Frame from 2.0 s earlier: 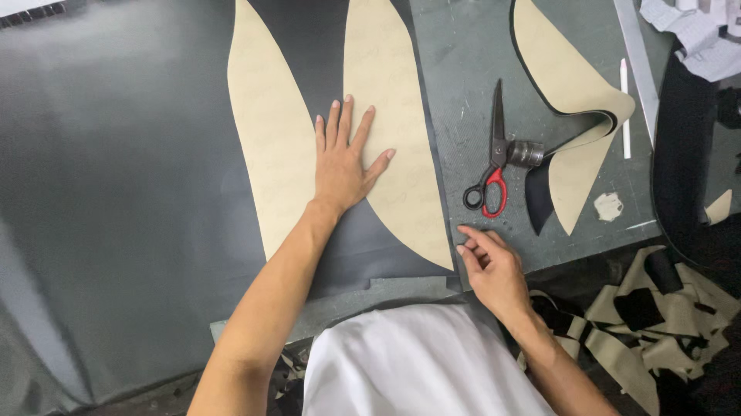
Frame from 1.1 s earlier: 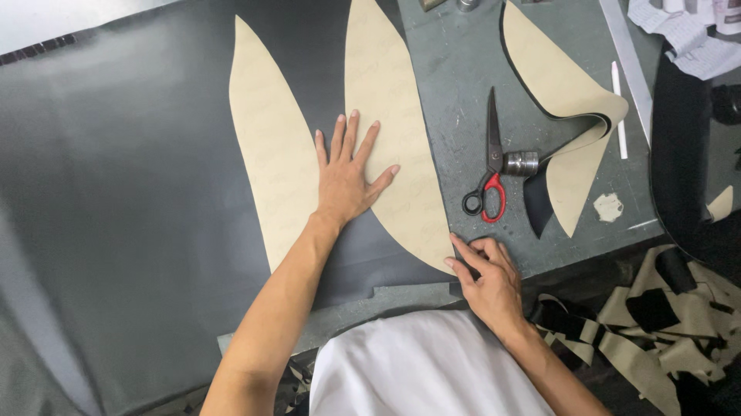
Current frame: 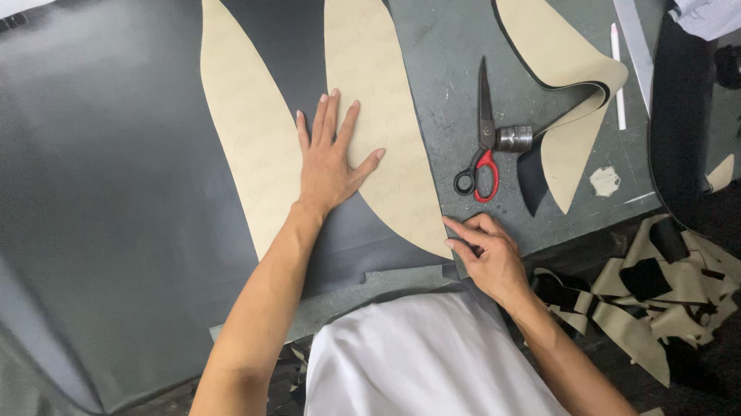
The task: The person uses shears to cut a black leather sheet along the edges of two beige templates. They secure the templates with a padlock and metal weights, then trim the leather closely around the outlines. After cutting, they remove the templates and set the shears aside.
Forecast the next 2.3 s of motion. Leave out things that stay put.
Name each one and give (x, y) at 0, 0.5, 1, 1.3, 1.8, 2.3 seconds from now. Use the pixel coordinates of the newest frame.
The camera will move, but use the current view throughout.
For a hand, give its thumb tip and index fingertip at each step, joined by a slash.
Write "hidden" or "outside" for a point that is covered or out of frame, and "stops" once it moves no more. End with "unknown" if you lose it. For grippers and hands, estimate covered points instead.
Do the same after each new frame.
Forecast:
left hand: (383, 155)/(356, 104) (383, 158)/(356, 107) (383, 158)/(357, 109) (383, 157)/(359, 108) (382, 156)/(359, 107) (370, 146)/(346, 110)
right hand: (448, 244)/(445, 219) (449, 249)/(444, 223) (449, 250)/(445, 225) (449, 250)/(444, 224) (450, 248)/(442, 221) (476, 193)/(465, 169)

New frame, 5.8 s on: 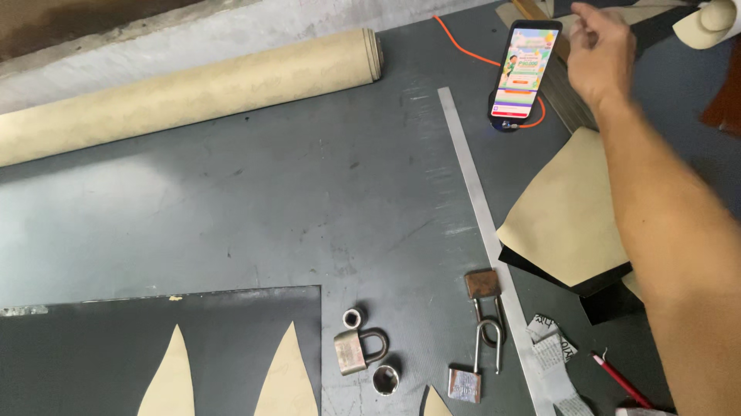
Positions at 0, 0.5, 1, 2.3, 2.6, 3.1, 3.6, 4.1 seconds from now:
right hand: (574, 20)/outside (554, 22)/(561, 24) (554, 60)/(566, 33) outside outside outside outside outside

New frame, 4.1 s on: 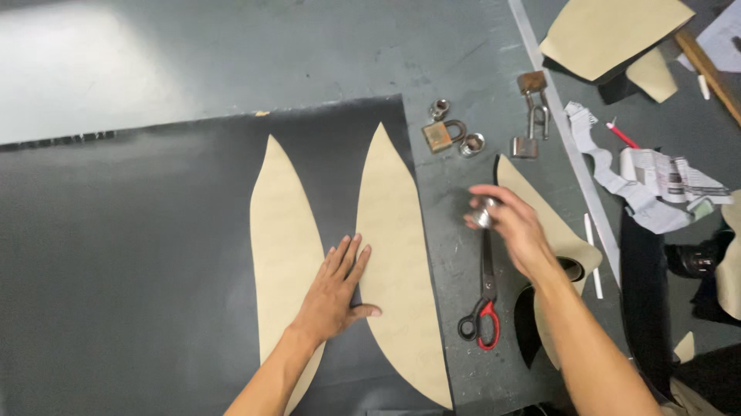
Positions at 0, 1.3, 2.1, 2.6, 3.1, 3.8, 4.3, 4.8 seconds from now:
red and black shears: (487, 291) (487, 291) (487, 291) (487, 291) (487, 291) (487, 291) (492, 305) (503, 357)
large dark metal socket: (484, 213) (409, 320) (416, 336) stops
wide shiny metal socket: (471, 144) (471, 144) (471, 144) (384, 151) (379, 151) (379, 151) (379, 151) hidden
small silver metal socket: (439, 110) (439, 110) (439, 110) (439, 110) (440, 115) (397, 278) stops
left hand: (380, 318)/(367, 247) (378, 315)/(367, 244) (380, 318)/(368, 244) (382, 321)/(369, 247) (382, 321)/(372, 244) (391, 257)/(387, 219) (394, 287)/(388, 265) (424, 350)/(420, 322)
right hand: (488, 204)/(475, 191) (396, 331)/(389, 304) (472, 168)/(486, 130) (381, 165)/(380, 138) (432, 124)/(436, 101) (427, 292)/(428, 268) (478, 342)/(480, 313) (519, 411)/(513, 355)

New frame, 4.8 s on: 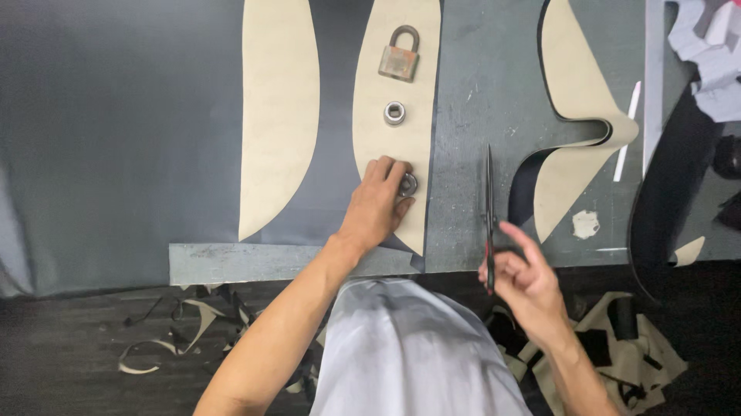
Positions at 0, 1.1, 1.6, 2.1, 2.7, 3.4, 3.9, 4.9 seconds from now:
red and black shears: (489, 222) (468, 287) (468, 287) (468, 289) (462, 286) (450, 283) (441, 279) (425, 275)
left hand: (409, 203)/(410, 171) (417, 225)/(428, 156) (415, 226)/(428, 154) (415, 226)/(427, 155) (415, 226)/(426, 156) (416, 226)/(426, 155) (417, 226)/(427, 156) (410, 220)/(412, 173)
right hand: (489, 275)/(500, 227) (491, 341)/(489, 318) (490, 341)/(487, 318) (488, 343)/(489, 323) (478, 338)/(480, 317) (460, 331)/(467, 313) (448, 322)/(455, 307) (421, 319)/(436, 306)

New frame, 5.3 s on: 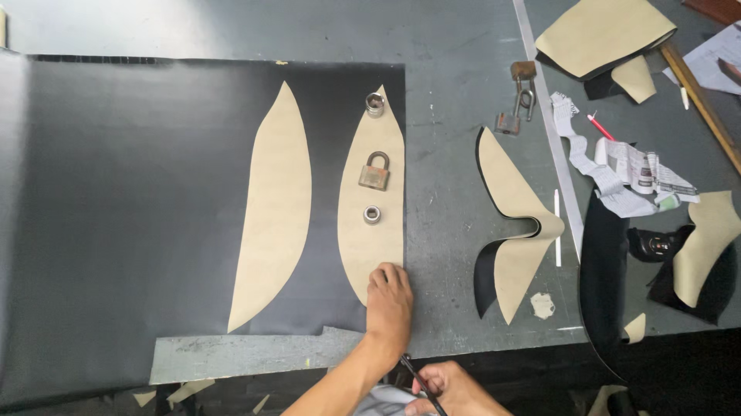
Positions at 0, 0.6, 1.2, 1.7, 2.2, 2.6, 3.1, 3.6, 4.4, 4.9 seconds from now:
red and black shears: (415, 372) (436, 393) (424, 384) (401, 342) (386, 338) (374, 322) (385, 329) (382, 328) (365, 287) (350, 261)
left hand: (390, 301)/(385, 267) (418, 303)/(406, 275) (420, 309)/(413, 282) (416, 307)/(408, 276) (410, 312)/(410, 282) (414, 324)/(411, 294) (393, 333)/(402, 299) (382, 337)/(396, 301) (409, 288)/(403, 269) (306, 234)/(306, 214)
right hand: (407, 412)/(419, 397) outside/(431, 406) (412, 415)/(421, 409) (398, 409)/(408, 407) (388, 393)/(396, 395) (362, 384)/(373, 387) (384, 392)/(390, 384) (382, 390)/(389, 388) (359, 341)/(364, 320) (325, 298)/(332, 297)

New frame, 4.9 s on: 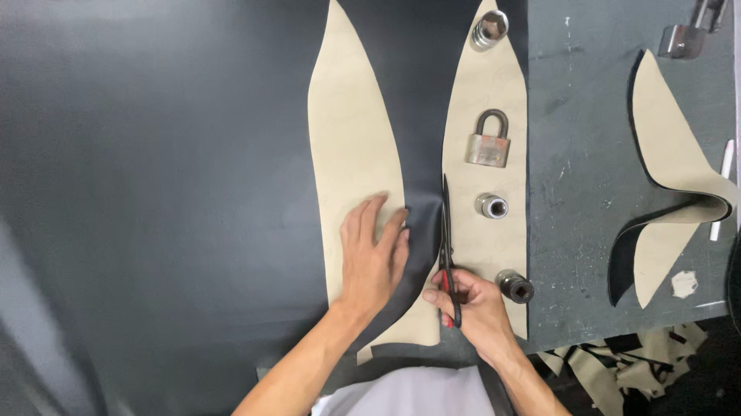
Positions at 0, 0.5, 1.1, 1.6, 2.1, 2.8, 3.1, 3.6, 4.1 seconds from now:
red and black shears: (446, 246) (443, 219) (443, 213) (440, 196) (442, 166) (442, 143) (451, 119) (447, 120) (450, 99)
wide shiny metal socket: (490, 29) (490, 29) (490, 29) (490, 29) (490, 29) (490, 29) (489, 42) (487, 58) (489, 59)
left hand: (405, 235)/(404, 212) (399, 242)/(399, 217) (399, 241)/(399, 217) (398, 242)/(399, 217) (398, 243)/(399, 219) (390, 218)/(384, 190) (509, 72)/(517, 15) (478, 71)/(497, 40) (479, 72)/(502, 34)
right hand: (426, 295)/(430, 289) (420, 266)/(424, 263) (422, 259)/(425, 256) (416, 237)/(420, 237) (414, 202)/(417, 206) (414, 178)/(417, 181) (421, 191)/(421, 187) (415, 160)/(427, 168) (414, 129)/(428, 156)

